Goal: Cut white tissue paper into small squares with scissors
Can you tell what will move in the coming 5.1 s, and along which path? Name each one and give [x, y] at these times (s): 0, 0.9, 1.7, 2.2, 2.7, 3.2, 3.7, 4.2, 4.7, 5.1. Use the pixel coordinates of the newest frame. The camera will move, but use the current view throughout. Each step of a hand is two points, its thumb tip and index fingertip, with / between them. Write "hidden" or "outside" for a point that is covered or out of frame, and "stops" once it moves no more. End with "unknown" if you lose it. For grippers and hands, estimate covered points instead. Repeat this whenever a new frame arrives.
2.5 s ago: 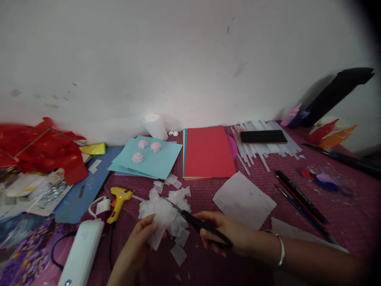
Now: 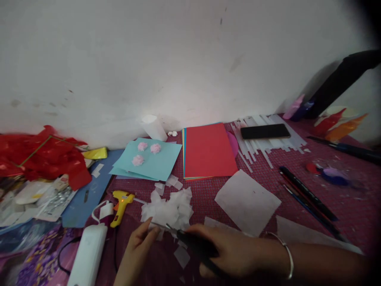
black-handled scissors: [189, 241] [190, 241] [189, 237] [192, 222] [188, 232] [187, 233] [185, 230] [185, 228] [189, 241] [262, 241]
white tissue strip: [157, 229] [160, 229] [160, 225] [158, 221] [158, 218] [153, 216] [158, 216] [154, 215] hidden hidden
left hand: [160, 227]/[164, 220] [164, 228]/[165, 228] [165, 220]/[165, 227] [160, 221]/[160, 224] [161, 216]/[162, 215] [156, 216]/[155, 223] [161, 218]/[160, 221] [157, 217]/[156, 215] [165, 233]/[165, 219] [170, 228]/[169, 226]
right hand: [203, 279]/[184, 240] [204, 281]/[187, 244] [201, 273]/[185, 238] [194, 239]/[189, 229] [196, 249]/[187, 241] [198, 249]/[187, 243] [197, 241]/[185, 243] [201, 226]/[189, 246] [217, 239]/[189, 262] [320, 264]/[250, 257]

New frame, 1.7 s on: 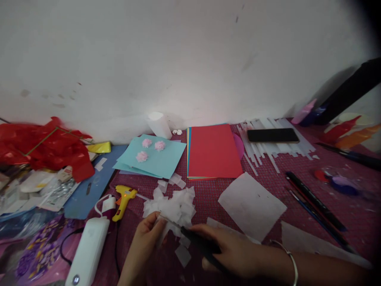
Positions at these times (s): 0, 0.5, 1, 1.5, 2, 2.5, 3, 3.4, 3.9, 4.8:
black-handled scissors: [193, 237] [196, 222] [192, 231] [191, 232] [189, 229] [189, 227] [195, 241] [272, 246] outside [207, 259]
white tissue strip: [163, 222] [162, 218] [161, 215] [156, 213] [161, 213] [157, 212] hidden hidden hidden hidden
white tissue strip: [219, 225] [219, 225] [219, 225] [219, 225] [219, 225] [219, 225] [219, 225] [219, 225] [231, 234] [166, 238]
left hand: [168, 218]/[168, 224] [163, 218]/[163, 222] [164, 214]/[165, 213] [160, 213]/[158, 220] [165, 215]/[163, 219] [160, 214]/[159, 212] [169, 231]/[170, 216] [173, 226]/[172, 224] [227, 234]/[236, 231] [168, 248]/[164, 253]
right hand: [204, 274]/[188, 237] [199, 238]/[192, 228] [202, 249]/[191, 241] [204, 250]/[190, 242] [203, 241]/[188, 242] [206, 226]/[192, 246] [225, 240]/[193, 262] [337, 275]/[258, 261] outside/[330, 283] outside/[200, 265]

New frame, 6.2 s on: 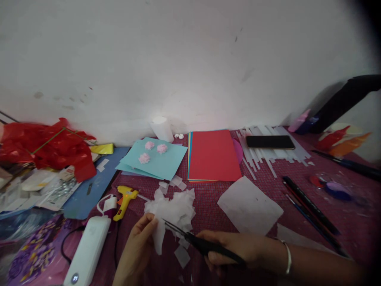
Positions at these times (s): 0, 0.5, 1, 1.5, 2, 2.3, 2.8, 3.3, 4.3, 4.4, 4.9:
black-handled scissors: [196, 242] [192, 236] [193, 229] [207, 218] [197, 240] [194, 243] [192, 234] [194, 223] [189, 226] [192, 225] [232, 250]
white tissue strip: [159, 234] [160, 237] [156, 235] [155, 220] [157, 227] [160, 238] [161, 228] [157, 216] [154, 215] [154, 216] hidden
left hand: [159, 220]/[155, 224] [164, 221]/[155, 224] [165, 218]/[167, 204] [165, 201]/[161, 184] [158, 226]/[156, 200] [161, 236]/[157, 202] [160, 226]/[159, 197] [155, 220]/[153, 220] [158, 213]/[156, 213] [156, 214]/[153, 205] [166, 218]/[168, 197]
right hand: [211, 264]/[199, 254] [201, 257]/[190, 245] [216, 217]/[192, 252] [232, 222]/[208, 234] [209, 264]/[193, 251] [210, 277]/[190, 247] [200, 260]/[187, 242] [203, 244]/[193, 234] [203, 230]/[192, 241] [207, 223]/[194, 240] [270, 260]/[225, 258]

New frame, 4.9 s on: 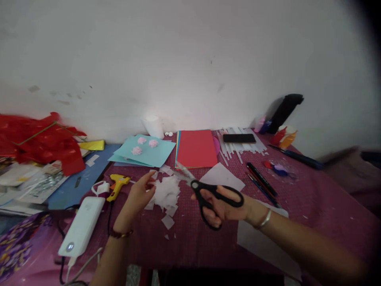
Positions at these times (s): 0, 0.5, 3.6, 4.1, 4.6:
black-handled scissors: [200, 189] [320, 239] [284, 226] stops
white tissue sheet: [265, 239] [265, 239] [206, 236] [211, 234] [209, 230]
left hand: [156, 188]/[158, 174] [213, 199]/[211, 194] unknown
right hand: [220, 189]/[197, 201] [376, 275]/[295, 235] [232, 233]/[224, 217] [228, 232]/[221, 213] [309, 260]/[293, 237]

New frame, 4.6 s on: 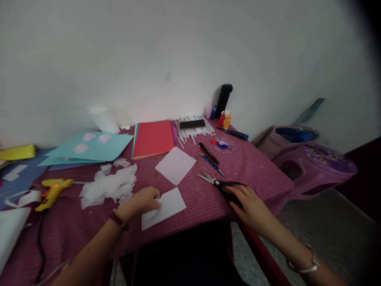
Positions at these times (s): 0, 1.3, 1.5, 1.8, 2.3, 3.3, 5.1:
black-handled scissors: [221, 186] [157, 182] [153, 179] [152, 179] [156, 174] [161, 175] [175, 197]
white tissue sheet: [166, 207] [120, 166] [114, 160] [115, 161] [130, 167] [141, 173] [148, 168]
right hand: [232, 201]/[224, 189] [168, 188]/[151, 186] [162, 183]/[149, 183] [161, 180]/[145, 181] [164, 172]/[148, 181] [166, 172]/[157, 186] [157, 164]/[154, 170]

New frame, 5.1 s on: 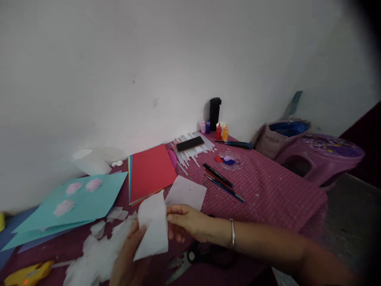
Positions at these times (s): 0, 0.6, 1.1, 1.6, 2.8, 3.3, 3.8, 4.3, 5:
white tissue sheet: [152, 226] [167, 227] [153, 234] [162, 253] [160, 220] [161, 221] [160, 225] [159, 226] [143, 233]
white tissue half-sheet: hidden hidden [170, 205] [168, 198] stops
right hand: [164, 219]/[160, 224] [168, 224]/[168, 225] [172, 209]/[170, 212] [166, 232]/[161, 214] [172, 208]/[171, 207] [174, 209]/[174, 207] [181, 209]/[179, 209] [180, 209]/[178, 211] [163, 230]/[160, 224]

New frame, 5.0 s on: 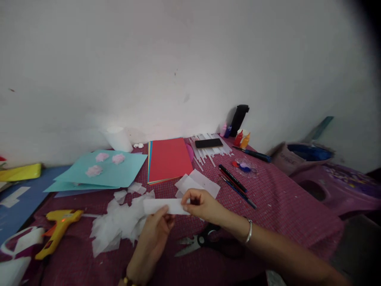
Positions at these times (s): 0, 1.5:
black-handled scissors: [206, 240] [188, 247]
white tissue sheet: [167, 207] [135, 225]
left hand: [168, 205]/[166, 204] [134, 224]/[132, 212]
right hand: [185, 208]/[182, 204] [213, 277]/[183, 257]

